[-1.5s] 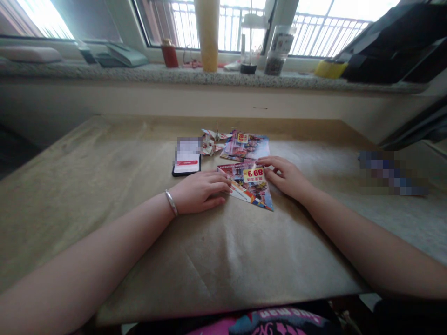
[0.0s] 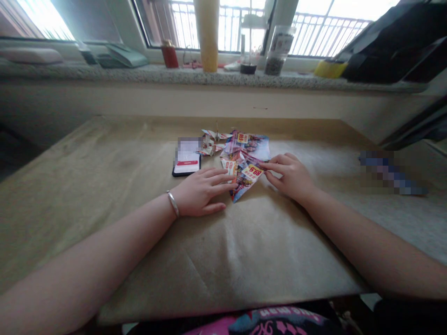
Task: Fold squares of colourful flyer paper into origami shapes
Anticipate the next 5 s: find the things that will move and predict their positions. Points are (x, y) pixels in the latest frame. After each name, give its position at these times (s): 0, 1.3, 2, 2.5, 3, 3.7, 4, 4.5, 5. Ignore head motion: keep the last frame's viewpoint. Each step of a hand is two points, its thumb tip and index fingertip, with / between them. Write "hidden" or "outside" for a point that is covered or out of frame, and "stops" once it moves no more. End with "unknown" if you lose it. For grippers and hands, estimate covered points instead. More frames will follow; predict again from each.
folded colourful flyer paper square: (242, 175) (249, 175) (252, 175) (254, 175) (254, 177) (249, 175) stops
left hand: (225, 206)/(239, 187) (226, 204)/(235, 185) (226, 207)/(238, 189) (226, 206)/(240, 191) (226, 209)/(240, 194) (230, 211)/(243, 195) (232, 212)/(241, 194) (232, 208)/(239, 195) (233, 204)/(239, 194)
right hand: (265, 172)/(257, 167) (260, 179)/(263, 183) (261, 176)/(266, 180) (265, 175)/(267, 178) (266, 173)/(261, 163) (248, 186)/(249, 189) (247, 185)/(248, 186) stops

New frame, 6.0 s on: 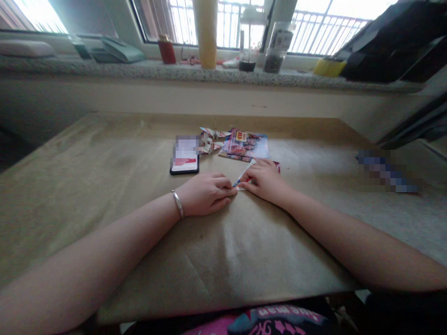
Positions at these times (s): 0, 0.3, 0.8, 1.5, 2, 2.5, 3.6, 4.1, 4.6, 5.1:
left hand: (229, 200)/(238, 195) (229, 195)/(238, 189) (228, 195)/(237, 192) (226, 195)/(236, 194) (224, 196)/(231, 199) (223, 194)/(229, 198) (220, 196)/(230, 188) stops
right hand: (239, 185)/(244, 184) (239, 185)/(243, 184) (239, 185)/(244, 184) (239, 185)/(243, 184) (239, 185)/(244, 185) (240, 185)/(245, 185) (237, 188)/(232, 183) (239, 189)/(234, 186) (240, 189)/(230, 186) (244, 190)/(234, 188)

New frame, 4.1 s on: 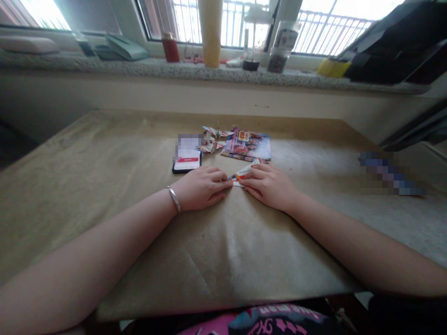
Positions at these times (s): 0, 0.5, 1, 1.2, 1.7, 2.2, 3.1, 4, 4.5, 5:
folded colourful flyer paper square: (244, 173) (246, 171) (244, 172) (244, 172) (248, 174) (250, 174) (251, 172) (254, 173) stops
left hand: (225, 195)/(235, 186) (227, 193)/(230, 188) (227, 193)/(232, 187) (226, 193)/(232, 187) (223, 190)/(232, 187) (222, 188)/(227, 188) (223, 190)/(226, 189) (221, 187)/(229, 188) stops
right hand: (244, 188)/(239, 185) (245, 188)/(235, 186) (249, 189)/(239, 187) (250, 190)/(240, 187) (258, 190)/(248, 190) (260, 188)/(252, 190) (266, 185)/(257, 188) (277, 185)/(267, 189) (282, 185)/(273, 190) (286, 186)/(277, 191)

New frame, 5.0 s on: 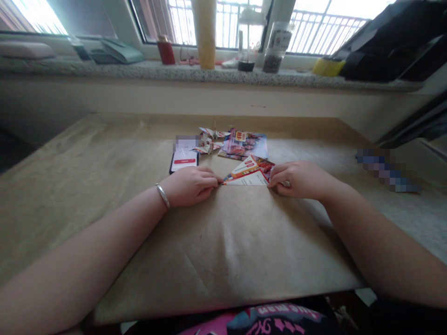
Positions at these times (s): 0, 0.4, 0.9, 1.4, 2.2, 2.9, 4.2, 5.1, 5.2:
folded colourful flyer paper square: (249, 173) (249, 173) (249, 173) (242, 177) (238, 186) (238, 192) (237, 190) (234, 181) (234, 178)
left hand: (213, 187)/(220, 189) (212, 187)/(220, 188) (212, 187)/(218, 190) (216, 188)/(221, 189) (222, 195)/(234, 186) (229, 201)/(236, 187) (215, 185)/(213, 189) (214, 185)/(213, 185) (213, 184)/(213, 185)
right hand: (279, 185)/(270, 191) (281, 186)/(272, 191) (282, 183)/(276, 188) (259, 186)/(255, 175) (259, 178)/(251, 180) (251, 194)/(245, 183) (253, 190)/(242, 180) (255, 187)/(244, 184) (255, 186)/(246, 186)

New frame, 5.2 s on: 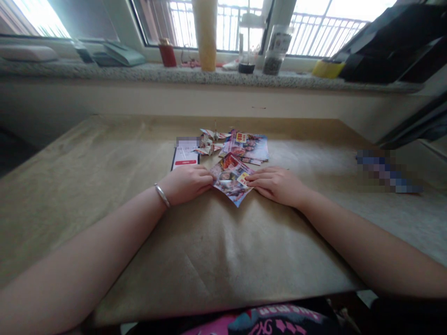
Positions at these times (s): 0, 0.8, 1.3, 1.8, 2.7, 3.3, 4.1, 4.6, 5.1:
folded colourful flyer paper square: (233, 180) (235, 170) (235, 171) (235, 170) (235, 178) (233, 182) (232, 172) stops
left hand: (213, 185)/(212, 186) (211, 176)/(221, 173) (209, 180)/(215, 180) (210, 177)/(218, 157) (214, 179)/(218, 180) (213, 191)/(230, 188) (220, 199)/(220, 193) (225, 195)/(223, 195) (222, 183)/(219, 187)
right hand: (255, 188)/(245, 187) (250, 177)/(251, 164) (259, 179)/(252, 168) (260, 177)/(254, 173) (259, 182)/(257, 184) (255, 190)/(247, 187) (254, 187)/(253, 190) (249, 190)/(245, 194) (249, 191)/(245, 195)

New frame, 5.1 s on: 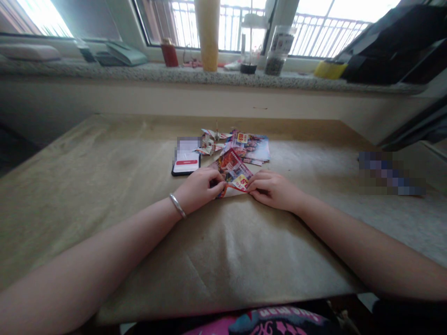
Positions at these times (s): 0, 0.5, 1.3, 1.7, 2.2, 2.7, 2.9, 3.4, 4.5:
left hand: (225, 184)/(222, 188) (223, 185)/(217, 188) (220, 180)/(213, 185) (219, 180)/(217, 183) (223, 195)/(224, 192) (224, 195)/(226, 190) (228, 198)/(233, 188) (228, 194)/(231, 190) (238, 208)/(242, 186)
right hand: (252, 192)/(248, 196) (250, 190)/(244, 189) (248, 188)/(239, 187) (246, 191)/(235, 188) (249, 189)/(238, 186) (250, 188)/(240, 187) (250, 188)/(240, 187) (249, 187)/(245, 188) (253, 184)/(250, 187)

